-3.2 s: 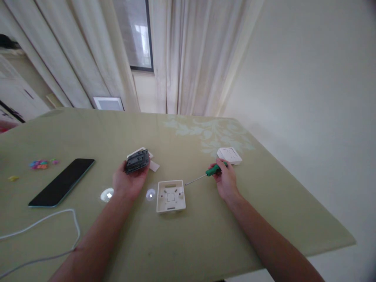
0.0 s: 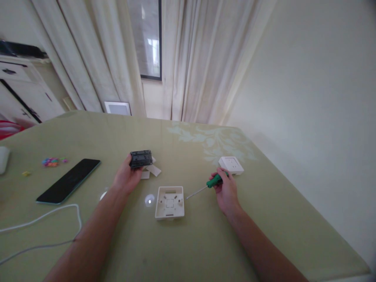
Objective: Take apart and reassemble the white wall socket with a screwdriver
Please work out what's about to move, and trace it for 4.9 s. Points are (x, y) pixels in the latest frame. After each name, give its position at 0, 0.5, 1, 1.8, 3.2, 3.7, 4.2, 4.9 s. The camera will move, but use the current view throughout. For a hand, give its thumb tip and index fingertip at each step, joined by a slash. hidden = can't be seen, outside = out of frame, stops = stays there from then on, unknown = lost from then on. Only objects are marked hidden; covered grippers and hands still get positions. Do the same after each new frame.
green-handled screwdriver: (210, 183) (210, 184) (210, 184) (210, 184) (206, 174) (221, 180) (250, 175) (218, 187)
dark grey switch module: (141, 159) (140, 157) (138, 156) (123, 157) (154, 160) (154, 155) stops
empty white mounting box: (170, 202) (170, 202) (170, 202) (170, 202) (170, 202) (173, 179) (161, 166) (160, 168)
white wall socket: (231, 165) (231, 165) (231, 165) (231, 165) (231, 165) (231, 165) (231, 166) (190, 187)
white socket cover frame: (231, 164) (231, 164) (231, 164) (231, 164) (231, 164) (231, 164) (232, 163) (190, 186)
left hand: (131, 155)/(136, 148) (131, 154)/(138, 149) (130, 152)/(136, 146) (113, 150)/(123, 148) (155, 163)/(156, 156) (175, 188)/(178, 177) (176, 181)/(178, 168) (189, 199)/(190, 177)
right hand: (216, 167)/(219, 169) (216, 167)/(219, 169) (216, 168)/(219, 169) (216, 168)/(219, 169) (213, 168)/(217, 166) (223, 161)/(223, 164) (242, 162)/(247, 160) (200, 181)/(199, 176)

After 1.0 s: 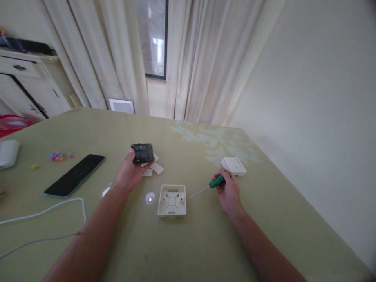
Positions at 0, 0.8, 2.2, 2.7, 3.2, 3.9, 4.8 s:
green-handled screwdriver: (213, 184) (212, 184) (209, 174) (224, 180) (253, 177) (220, 187) (220, 187)
dark grey switch module: (142, 154) (128, 154) (158, 158) (158, 153) stops
empty white mounting box: (172, 201) (172, 201) (172, 201) (176, 178) (164, 164) stops
white wall socket: (234, 166) (234, 166) (234, 166) (234, 166) (234, 167) (192, 187) (189, 190)
white socket cover frame: (234, 164) (234, 164) (234, 164) (234, 164) (235, 165) (192, 185) (140, 164)
left hand: (134, 150)/(140, 144) (118, 147)/(127, 145) (158, 161)/(160, 154) (177, 187)/(181, 176) (178, 180)/(181, 167) (191, 198)/(192, 177) (155, 162)/(145, 152)
right hand: (219, 168)/(222, 170) (219, 169)/(222, 170) (216, 168)/(220, 166) (226, 162)/(226, 165) (245, 163)/(250, 162) (203, 181)/(202, 176) (205, 175)/(205, 175)

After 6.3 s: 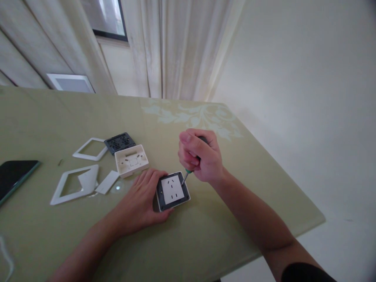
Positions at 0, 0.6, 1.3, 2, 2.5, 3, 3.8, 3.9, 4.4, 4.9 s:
green-handled screwdriver: (190, 169) (191, 176) (188, 183) (183, 181) (185, 162) (184, 168) (185, 167) (185, 162) (189, 164) (185, 163)
white wall socket: (173, 190) (173, 191) (174, 194) (172, 196) (169, 185) (169, 184) stops
left hand: (168, 208)/(168, 180) (167, 209)/(173, 179) (164, 204)/(171, 173) (170, 215)/(173, 178) (170, 201)/(167, 172) (169, 200)/(167, 169) stops
right hand: (180, 133)/(194, 156) (198, 161)/(206, 165) (199, 165)/(212, 170) (175, 155)/(194, 167) (173, 142)/(186, 146) (180, 169)/(179, 166) (183, 160)/(178, 157) (184, 157)/(183, 153) (184, 153)/(183, 151) (179, 163)/(175, 155)

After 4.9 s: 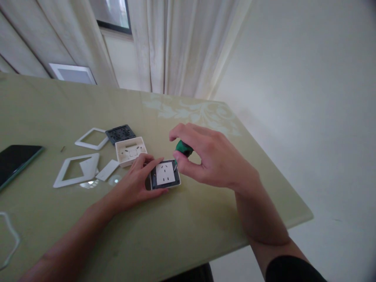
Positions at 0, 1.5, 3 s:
right hand: (177, 151)/(174, 144) (181, 143)/(171, 127) (184, 139)/(178, 132)

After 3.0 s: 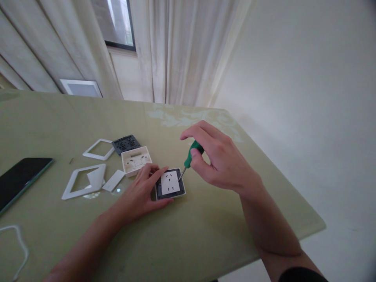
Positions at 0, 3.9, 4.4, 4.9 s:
green-handled screwdriver: (191, 157) (176, 165) (168, 179) (169, 170)
white wall socket: (170, 183) (175, 190) stops
left hand: (170, 197)/(169, 169) (175, 206)/(176, 175) (174, 203)/(175, 179) (174, 204)/(175, 179)
right hand: (188, 150)/(182, 144) (172, 162)/(178, 160) (170, 174)/(167, 175) (170, 173)/(162, 164)

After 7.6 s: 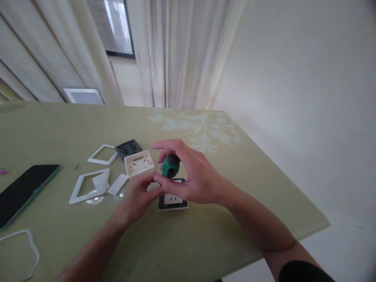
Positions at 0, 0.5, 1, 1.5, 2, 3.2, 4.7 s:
green-handled screwdriver: (170, 168) (167, 166) (164, 165) (169, 170) (166, 168) (180, 157) (185, 163)
white wall socket: (173, 195) (171, 196) (172, 196) (170, 197) hidden (165, 192) (166, 191)
left hand: (172, 185)/(164, 189) (172, 189)/(167, 180) (167, 186)/(165, 186) (170, 185)/(164, 187) unknown
right hand: (159, 178)/(151, 149) (157, 178)/(150, 149) (159, 181)/(150, 149) (154, 183)/(147, 151) (157, 179)/(152, 153) (169, 164)/(168, 149) (175, 155)/(176, 146)

